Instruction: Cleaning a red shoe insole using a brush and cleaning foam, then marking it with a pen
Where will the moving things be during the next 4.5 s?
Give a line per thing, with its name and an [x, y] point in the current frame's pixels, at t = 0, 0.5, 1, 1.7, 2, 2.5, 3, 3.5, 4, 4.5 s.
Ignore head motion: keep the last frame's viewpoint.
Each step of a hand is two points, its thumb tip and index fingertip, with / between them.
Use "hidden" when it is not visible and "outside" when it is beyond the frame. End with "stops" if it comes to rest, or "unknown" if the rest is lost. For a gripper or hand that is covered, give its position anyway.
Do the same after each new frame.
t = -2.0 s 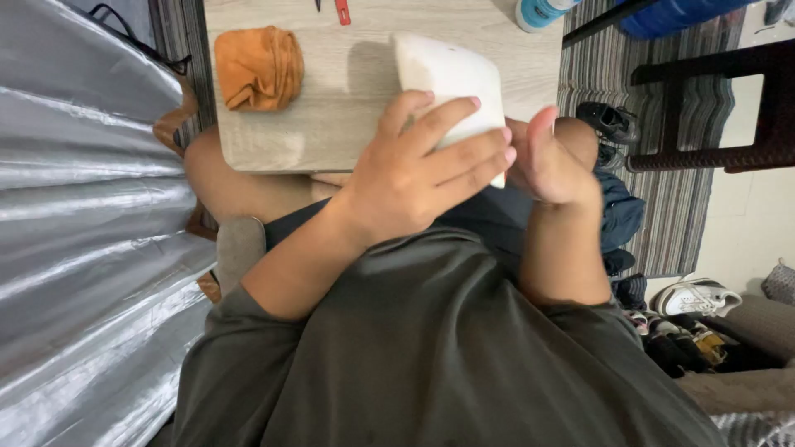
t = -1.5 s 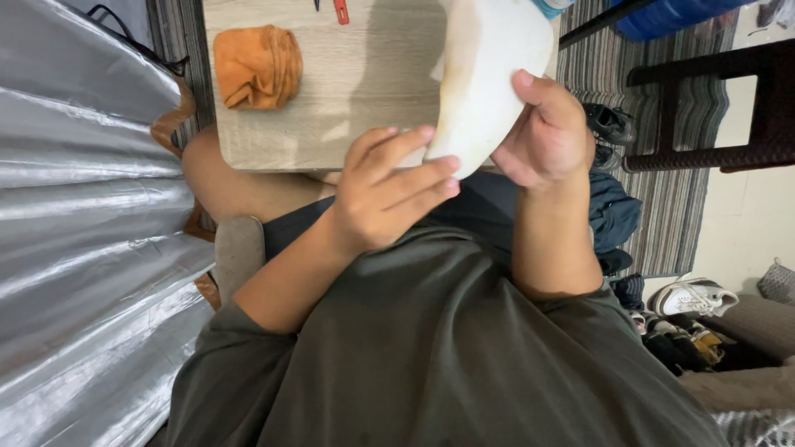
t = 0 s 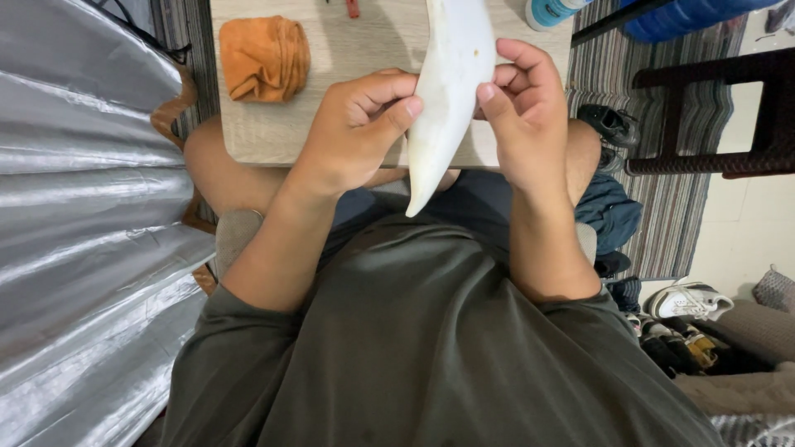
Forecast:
red and white shoe insole: [450, 89] [441, 82] [438, 76] [457, 58] [468, 60] [447, 75] [446, 74] [469, 75] [473, 81] [479, 87]
left hand: [419, 102]/[436, 93] [424, 102]/[436, 92] [414, 96]/[423, 85] [441, 116]/[441, 122] [438, 116]/[442, 115] [411, 94]/[419, 84] [399, 94]/[408, 78] [413, 117]/[424, 110] [413, 121]/[424, 112] [413, 127]/[425, 121]
right hand: [484, 87]/[498, 47] [446, 118]/[458, 93] [548, 89]/[551, 102] [466, 116]/[477, 111] [471, 125]/[480, 132] [573, 95]/[577, 111] [613, 100]/[611, 119] [534, 98]/[545, 84] [542, 97]/[543, 85] [552, 88]/[544, 106]

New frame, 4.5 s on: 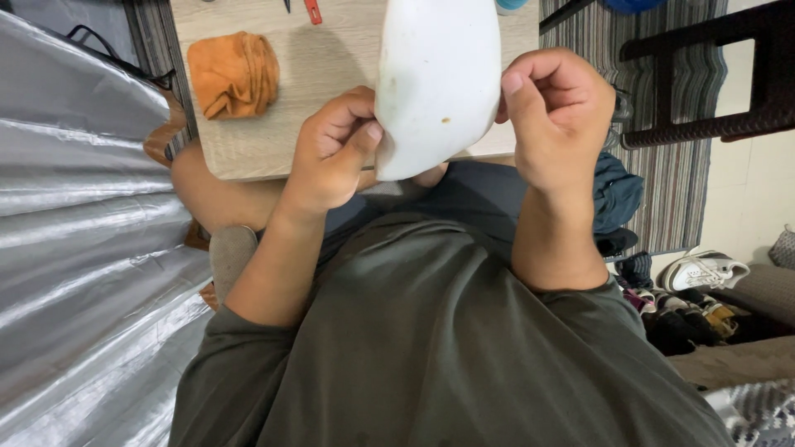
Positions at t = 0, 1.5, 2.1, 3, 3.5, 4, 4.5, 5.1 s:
red and white shoe insole: [437, 77] [429, 65] [437, 65] [423, 76] [430, 88] [411, 79] [411, 77] [402, 85]
left hand: [377, 124]/[391, 117] [368, 122]/[382, 118] [378, 121]/[389, 118] [389, 113]/[380, 122] [392, 124]/[383, 135] [369, 119]/[364, 131] [369, 116]/[366, 128] [369, 128]/[366, 137]
right hand: [508, 70]/[505, 89] [648, 60]/[642, 96] [495, 74]/[487, 71] [498, 62]/[484, 84] [507, 68]/[494, 102] [560, 43]/[531, 92] [494, 83]/[502, 75] [451, 112]/[453, 21]

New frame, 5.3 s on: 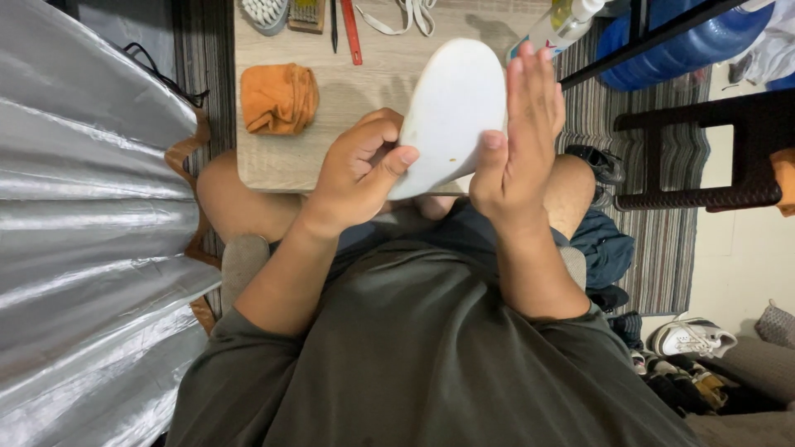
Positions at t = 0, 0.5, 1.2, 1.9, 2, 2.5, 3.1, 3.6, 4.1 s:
red and white shoe insole: [452, 118] [440, 119] [451, 116] [448, 134] [447, 136] [436, 138] [441, 138] [434, 141] [463, 113]
left hand: [412, 148]/[393, 161] [420, 148]/[403, 164] [423, 154]/[421, 163] [422, 161]/[436, 162] [420, 160]/[435, 156] [428, 156]/[442, 152] [425, 163]/[431, 165] [414, 155]/[414, 159] [421, 152]/[435, 147]
right hand: [496, 135]/[519, 64] [438, 175]/[451, 95] [426, 185]/[434, 113] [437, 169]/[462, 95] [430, 166]/[461, 105] [426, 158]/[433, 134] [433, 165]/[423, 109] [467, 131]/[434, 95] [431, 220]/[409, 125]

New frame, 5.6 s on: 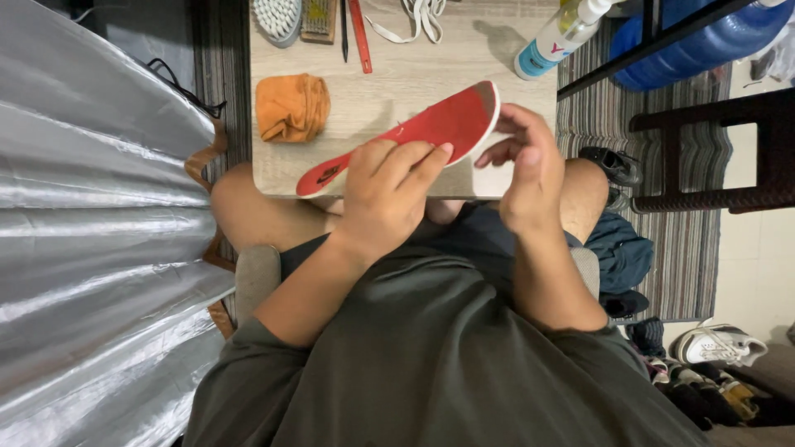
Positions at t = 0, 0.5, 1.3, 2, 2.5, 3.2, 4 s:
red and white shoe insole: [410, 139] [417, 136] [424, 140] [425, 128] [426, 128] stops
white oval scrub brush: [277, 19] [277, 19] [277, 19] [277, 19] [277, 19] [320, 64] [361, 109]
wooden brush with brass bristles: [319, 19] [319, 19] [319, 19] [319, 19] [322, 18] [328, 45] [328, 45]
left hand: [428, 167]/[450, 147] [446, 167]/[452, 154] [321, 129]/[307, 94] [329, 55]/[324, 32] [333, 45]/[315, 26] outside [354, 148]/[337, 103]
right hand: [537, 152]/[500, 111] [489, 143]/[488, 125] [493, 138]/[495, 154] [494, 127]/[500, 160] [500, 119]/[501, 154] [503, 121]/[495, 147] [482, 180]/[500, 134]

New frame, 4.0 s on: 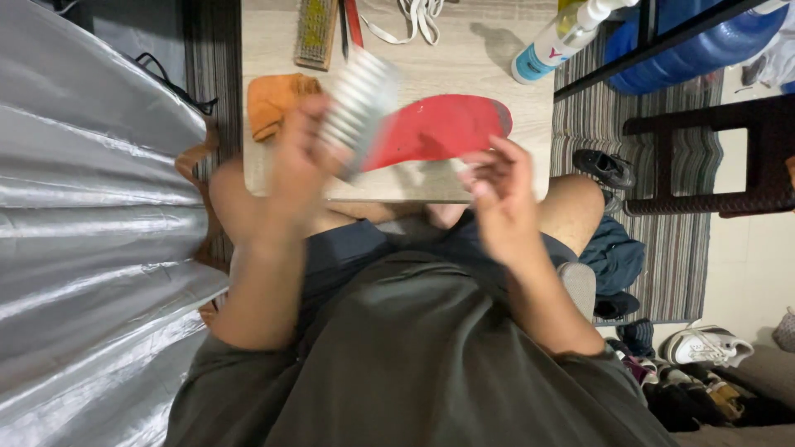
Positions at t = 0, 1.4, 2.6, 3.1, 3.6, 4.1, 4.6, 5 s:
red and white shoe insole: [429, 129] [445, 136] [425, 147] stops
white oval scrub brush: [356, 112] [414, 142] [465, 133] [440, 142] [453, 125] [467, 118] [446, 119] [459, 99]
left hand: [349, 150]/[331, 103] [385, 158]/[385, 145] [379, 153]/[382, 153] stops
right hand: [479, 185]/[498, 138] [397, 166]/[410, 118] [458, 157]/[463, 105] [445, 171]/[435, 124] [446, 152]/[461, 102] [456, 140]/[468, 96] [434, 145]/[445, 99] [439, 125]/[456, 80]

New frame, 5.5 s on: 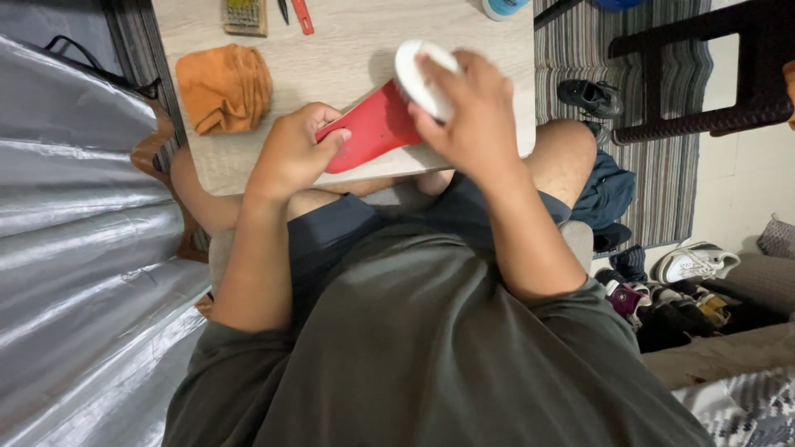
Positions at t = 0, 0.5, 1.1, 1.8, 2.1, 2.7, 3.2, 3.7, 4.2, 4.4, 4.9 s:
red and white shoe insole: [390, 119] [405, 104] [409, 104] [405, 113] [404, 114] [405, 114] [404, 113] [405, 113] [407, 112] [407, 114] [403, 122]
white oval scrub brush: [426, 78] [462, 125] [509, 132] [466, 130] [483, 112] [550, 92] [463, 93] [492, 81] [546, 78] [474, 83] [448, 80]
left hand: [342, 133]/[344, 134] [346, 134]/[345, 124] [437, 115]/[448, 104] [432, 137]/[426, 79] [435, 136]/[426, 80] [435, 137]/[426, 80] [433, 138]/[406, 73] [429, 140]/[403, 77] [430, 141]/[403, 78] [428, 143]/[405, 78] [429, 149]/[398, 85]
right hand: [417, 109]/[427, 56] [451, 153]/[460, 111] [504, 149]/[523, 102] [450, 148]/[467, 106] [468, 133]/[487, 91] [526, 108]/[560, 70] [442, 117]/[459, 75] [477, 98]/[498, 57] [528, 89]/[559, 54] [452, 105]/[482, 60] [428, 101]/[447, 56]

